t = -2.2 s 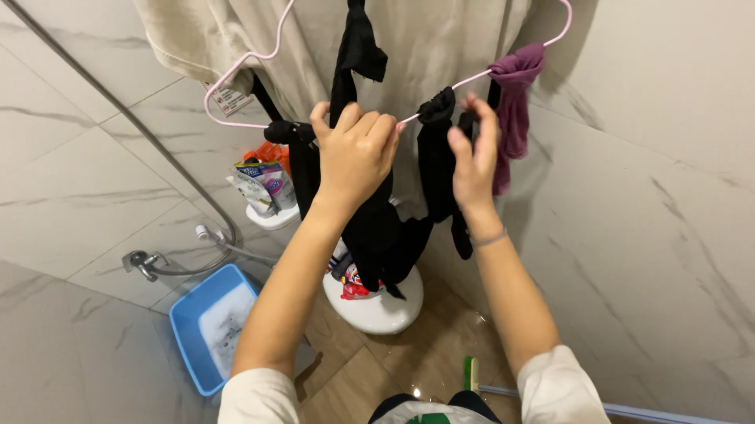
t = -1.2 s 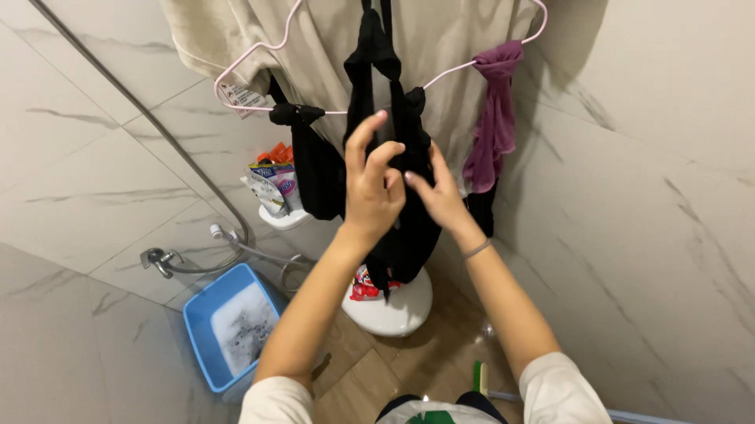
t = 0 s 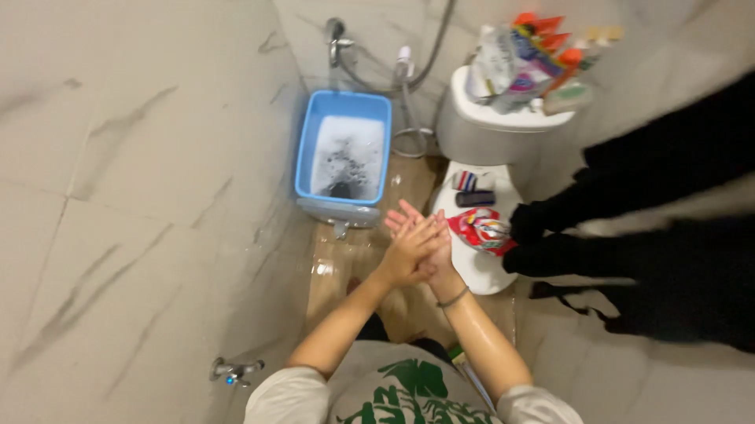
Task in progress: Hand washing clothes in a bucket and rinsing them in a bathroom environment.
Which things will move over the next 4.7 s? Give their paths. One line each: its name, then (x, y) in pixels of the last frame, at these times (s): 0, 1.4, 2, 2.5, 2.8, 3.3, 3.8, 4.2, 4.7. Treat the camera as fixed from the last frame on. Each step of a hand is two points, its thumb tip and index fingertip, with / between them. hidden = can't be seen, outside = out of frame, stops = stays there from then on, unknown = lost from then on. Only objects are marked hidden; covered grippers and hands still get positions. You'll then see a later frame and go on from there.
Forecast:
translucent plastic lid: (340, 214) (340, 214) (340, 214) (340, 214) (340, 214) (340, 214) (340, 214) (340, 230) (338, 235)
left hand: (443, 265)/(452, 233) (319, 161)/(315, 154) (317, 162)/(312, 155) (316, 165)/(311, 160) (316, 160)/(311, 156) (318, 163)/(312, 160) (328, 219)/(334, 222) (348, 223)/(341, 222) (341, 242)/(330, 235)
right hand: (441, 210)/(399, 203) (320, 157)/(322, 149) (336, 176)/(339, 169) (342, 170)/(345, 166) (347, 166)/(351, 163) (343, 130)/(341, 121) (345, 211)/(345, 205) (356, 245)/(355, 243) (355, 251)/(356, 248)

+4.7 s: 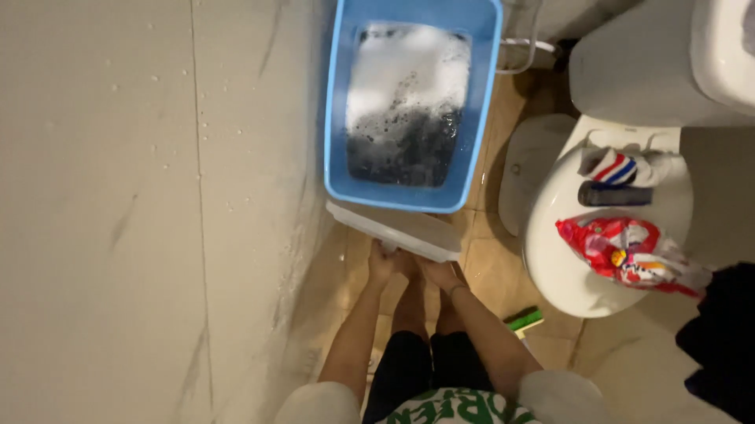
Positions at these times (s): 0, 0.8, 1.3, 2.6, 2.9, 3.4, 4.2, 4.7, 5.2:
translucent plastic lid: (394, 231) (477, 259) (514, 245) (601, 290) (625, 302) (628, 261) outside outside (720, 179)
white sock with red and blue stripes: (623, 167) (623, 167) (637, 161) (668, 195) stops
left hand: (400, 248)/(384, 232) (458, 293)/(441, 275) (481, 286)/(463, 270) (506, 308)/(495, 282) (516, 306)/(517, 276) (517, 258)/(532, 235) (612, 213)/(621, 186) (493, 251)/(495, 241) (467, 252)/(467, 242)
right hand: (417, 254)/(417, 246) (513, 306)/(512, 307) (608, 173)/(616, 164) (620, 321)/(656, 314) (627, 356)/(640, 354) (595, 329)/(602, 315) outside outside outside

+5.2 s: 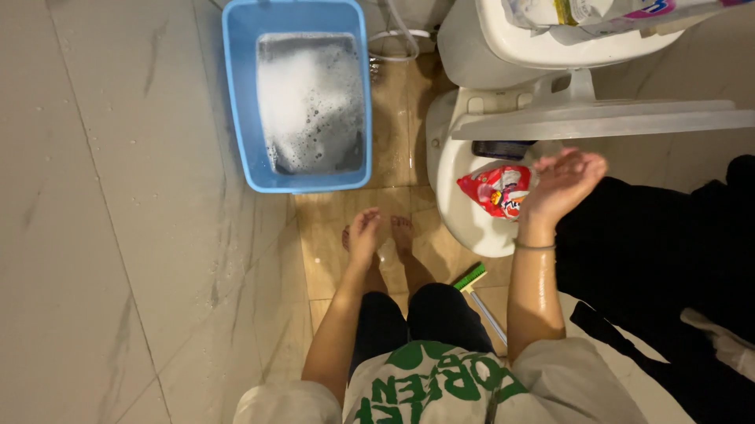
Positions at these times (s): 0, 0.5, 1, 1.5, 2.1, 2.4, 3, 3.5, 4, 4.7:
blue plastic bucket: (300, 94) (300, 94) (320, 97) (315, 132) (327, 184) (327, 198) (346, 249) (345, 226) (343, 209) (330, 162)
left hand: (377, 216)/(377, 208) (307, 206)/(307, 203) (315, 175)/(305, 175) (314, 181)/(298, 186) (325, 242)/(317, 236) (326, 265)/(313, 260) (345, 311)/(344, 307) (348, 290)/(336, 290) (352, 272)/(340, 281) (337, 205)/(327, 216)
right hand: (597, 164)/(579, 160) (380, 180)/(387, 166) (375, 168)/(382, 158) (371, 176)/(376, 169) (377, 235)/(385, 229) (375, 261)/(379, 255) (400, 305)/(401, 292) (409, 282)/(407, 271) (411, 267)/(409, 260) (405, 189)/(404, 190)

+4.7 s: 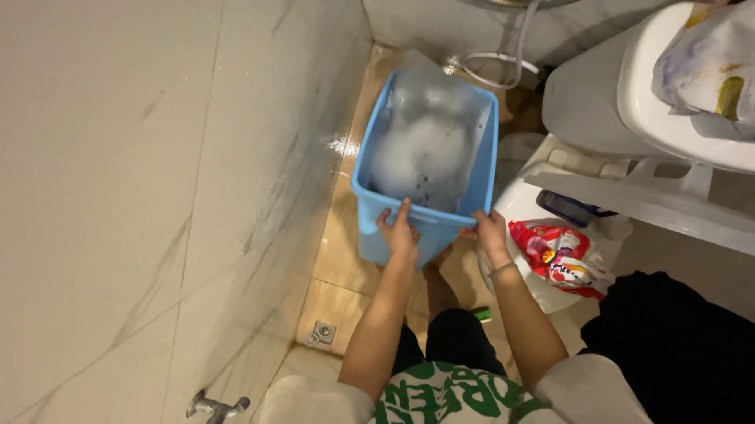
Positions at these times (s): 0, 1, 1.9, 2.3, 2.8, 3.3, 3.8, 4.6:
blue plastic bucket: (425, 159) (432, 139) (437, 137) (439, 135) (433, 137) (409, 164) (403, 170) (401, 165)
left hand: (407, 202)/(388, 208) (416, 156)/(403, 155) (422, 152)/(408, 150) (425, 152)/(410, 151) (428, 153)/(411, 151) (427, 152)/(412, 152) (423, 147)/(409, 147) (420, 148)/(408, 147)
right hand: (475, 211)/(473, 211) (489, 158)/(483, 164) (494, 153)/(487, 160) (496, 152)/(489, 158) (501, 150)/(492, 155) (496, 148)/(484, 154) (493, 137)/(481, 145) (498, 136)/(487, 144)

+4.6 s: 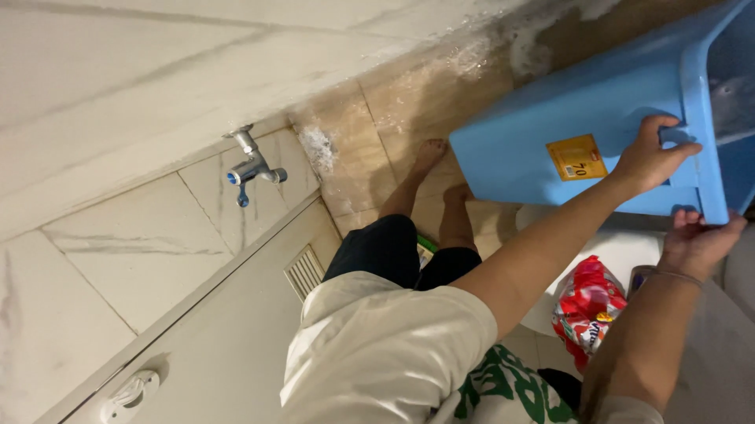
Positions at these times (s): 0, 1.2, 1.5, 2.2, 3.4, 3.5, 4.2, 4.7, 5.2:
blue plastic bucket: (625, 124) (652, 122) (655, 119) (665, 117) (645, 130) (641, 131) (584, 148) (548, 172) (551, 176)
left hand: (703, 147)/(672, 121) (697, 132)/(671, 106) (710, 128)/(678, 101) (730, 127)/(698, 97) (711, 137)/(715, 107) (710, 136)/(715, 106) (647, 178)/(625, 161) (517, 213)/(491, 190) (445, 225)/(428, 213)
right hand: (746, 213)/(723, 206) (740, 196)/(719, 194) (751, 190)/(726, 191) outside/(740, 193) outside outside (698, 241)/(681, 233) (556, 263)/(547, 254) (484, 276)/(483, 268)

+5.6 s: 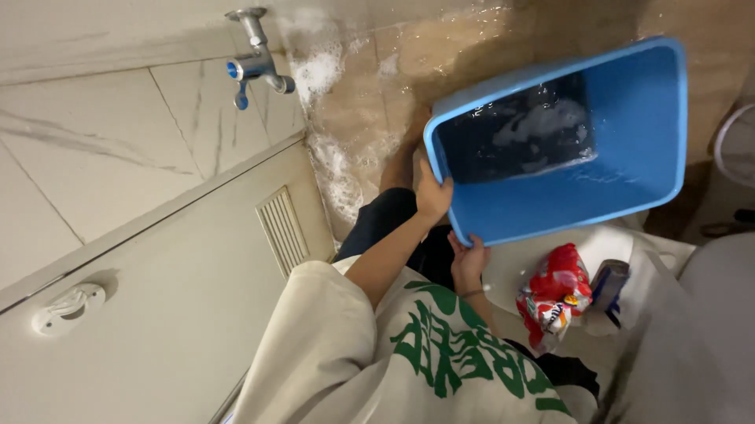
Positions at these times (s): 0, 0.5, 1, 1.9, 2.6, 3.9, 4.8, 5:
blue plastic bucket: (560, 141) (586, 139) (644, 120) (720, 58) (752, 50) (583, 83) stops
white bidet sprayer: hidden hidden hidden outside hidden (415, 164) stops
left hand: (448, 178)/(420, 157) (465, 165)/(442, 143) (504, 142)/(492, 125) (546, 60)/(536, 31) (564, 50)/(547, 21) (396, 193)/(405, 179) (393, 168)/(402, 163) (388, 168)/(396, 163)
right hand: (473, 234)/(476, 225) (484, 224)/(490, 214) (516, 209)/(524, 202) (542, 164)/(534, 162) unknown

